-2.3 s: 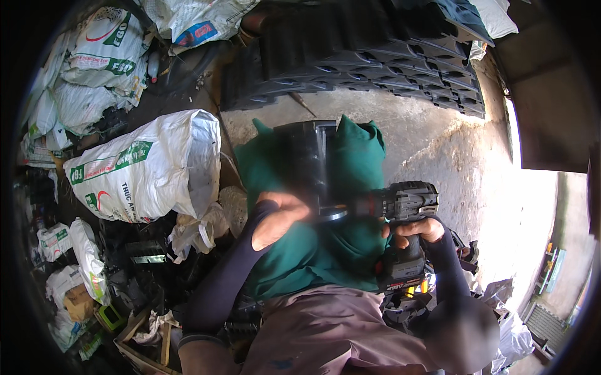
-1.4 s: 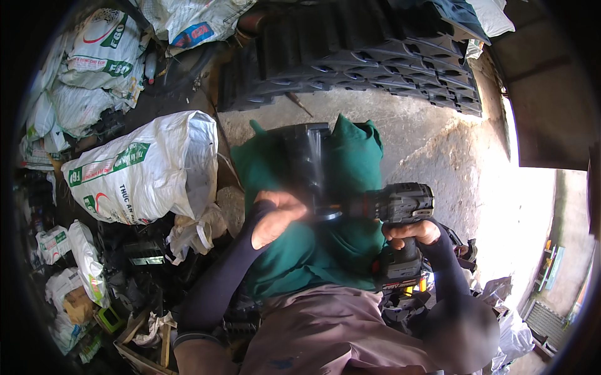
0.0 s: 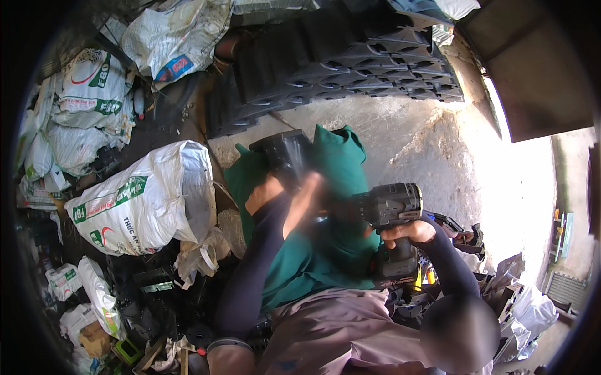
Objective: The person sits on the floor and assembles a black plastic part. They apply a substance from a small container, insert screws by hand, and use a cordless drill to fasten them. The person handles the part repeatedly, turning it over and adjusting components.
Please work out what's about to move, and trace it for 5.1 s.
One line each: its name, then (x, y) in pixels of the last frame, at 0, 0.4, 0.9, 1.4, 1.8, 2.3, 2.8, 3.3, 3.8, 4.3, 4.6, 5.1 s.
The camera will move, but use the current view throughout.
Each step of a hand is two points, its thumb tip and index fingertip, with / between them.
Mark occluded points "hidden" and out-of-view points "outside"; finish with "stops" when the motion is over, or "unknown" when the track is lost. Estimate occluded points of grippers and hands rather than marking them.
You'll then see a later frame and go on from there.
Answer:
black plastic housing: (289, 171) (296, 180) (299, 182) (298, 195) (293, 195) stops
cordless drill: (391, 211) (395, 214) (417, 188) (430, 199) (411, 213) (404, 214) (403, 215) (402, 212) (402, 212) (401, 211) (402, 206) (398, 206)
left hand: (310, 181)/(279, 191) (313, 193)/(285, 195) (317, 202)/(291, 200) (285, 221)/(269, 209) (255, 226)/(262, 219) (276, 233)/(284, 224) (280, 232)/(283, 225) (295, 228)/(293, 225) (299, 231)/(295, 224) (294, 224)/(294, 224) (290, 222)/(291, 226) (288, 220)/(290, 226)
right hand: (384, 237)/(370, 220) (392, 240)/(378, 221) (408, 207)/(402, 199) (426, 221)/(416, 206) (405, 241)/(391, 214) (400, 239)/(386, 215) (400, 239)/(388, 226) (400, 236)/(384, 217) (402, 235)/(383, 216) (403, 234)/(384, 215) (399, 231)/(383, 217) (396, 232)/(380, 217)

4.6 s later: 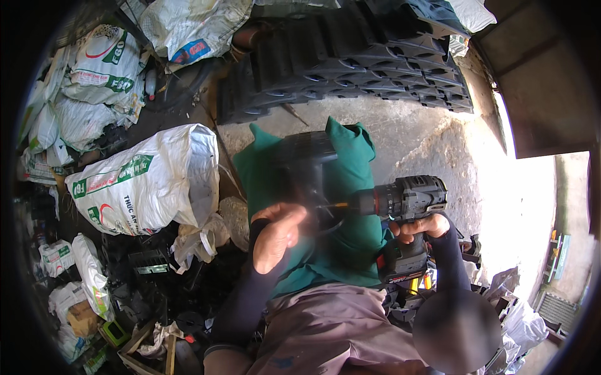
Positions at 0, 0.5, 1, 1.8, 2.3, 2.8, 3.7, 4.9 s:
cordless drill: (408, 204) (405, 204) (403, 202) (407, 216) (409, 214) (408, 212) (420, 196) (414, 182)
left hand: (299, 210)/(299, 214) (297, 207)/(298, 213) (298, 206)/(297, 215) (220, 145)/(260, 139) (242, 145)/(248, 140) (263, 197)/(271, 191) (303, 189)/(297, 186) (296, 189)/(295, 183)
right hand: (405, 228)/(389, 214) (402, 229)/(386, 213) (401, 227)/(386, 212) (396, 243)/(392, 234) (400, 242)/(387, 218) (402, 238)/(389, 211) (414, 223)/(401, 202) (412, 211)/(391, 194)

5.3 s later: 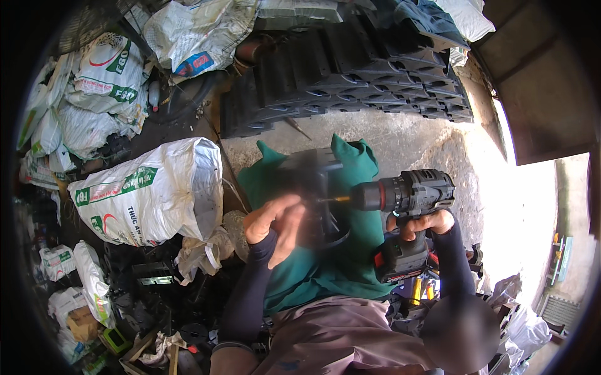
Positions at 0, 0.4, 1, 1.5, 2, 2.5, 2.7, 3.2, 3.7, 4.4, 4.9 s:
black plastic housing: (311, 193) (312, 194) (313, 195) (308, 194) (284, 202) (277, 203) (283, 209) (282, 210) (277, 211) (276, 212) (280, 209)
cordless drill: (413, 200) (413, 199) (414, 206) (412, 244) (407, 239) (398, 236) (418, 215) (396, 233) stops
left hand: (298, 207)/(295, 201) (300, 207)/(299, 202) (268, 142)/(294, 163) (243, 172)/(272, 196) (267, 231)/(268, 222) (267, 230)/(269, 218) (265, 230)/(270, 218) (253, 233)/(264, 216) (255, 228)/(266, 215) (264, 227)/(275, 216) (271, 224)/(280, 214)
right hand: (411, 226)/(392, 206) (410, 226)/(393, 207) (405, 232)/(393, 215) (419, 258)/(404, 243) (403, 267)/(397, 252) (405, 253)/(389, 229) (409, 236)/(397, 225) (394, 259)/(383, 245) (392, 257)/(374, 237) (391, 258)/(381, 246) (386, 255)/(383, 249)

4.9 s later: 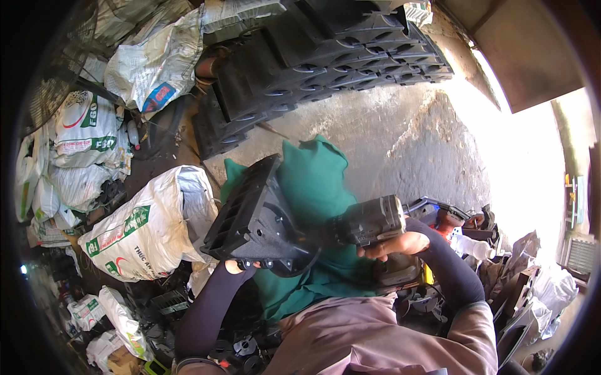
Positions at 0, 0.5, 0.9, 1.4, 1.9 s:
black plastic housing: (260, 221) (263, 216) (268, 211) (262, 215) (260, 221)
cordless drill: (372, 226) (372, 222) (373, 218) (373, 222) (380, 213)
left hand: (255, 239)/(262, 226) (263, 244)/(262, 229) (251, 236)/(252, 223) (249, 240)/(257, 223) (231, 248)/(238, 231)
right hand: (368, 254)/(364, 247) (371, 249)/(364, 243) (374, 245)/(363, 236) (372, 251)/(360, 240) (380, 240)/(368, 233)

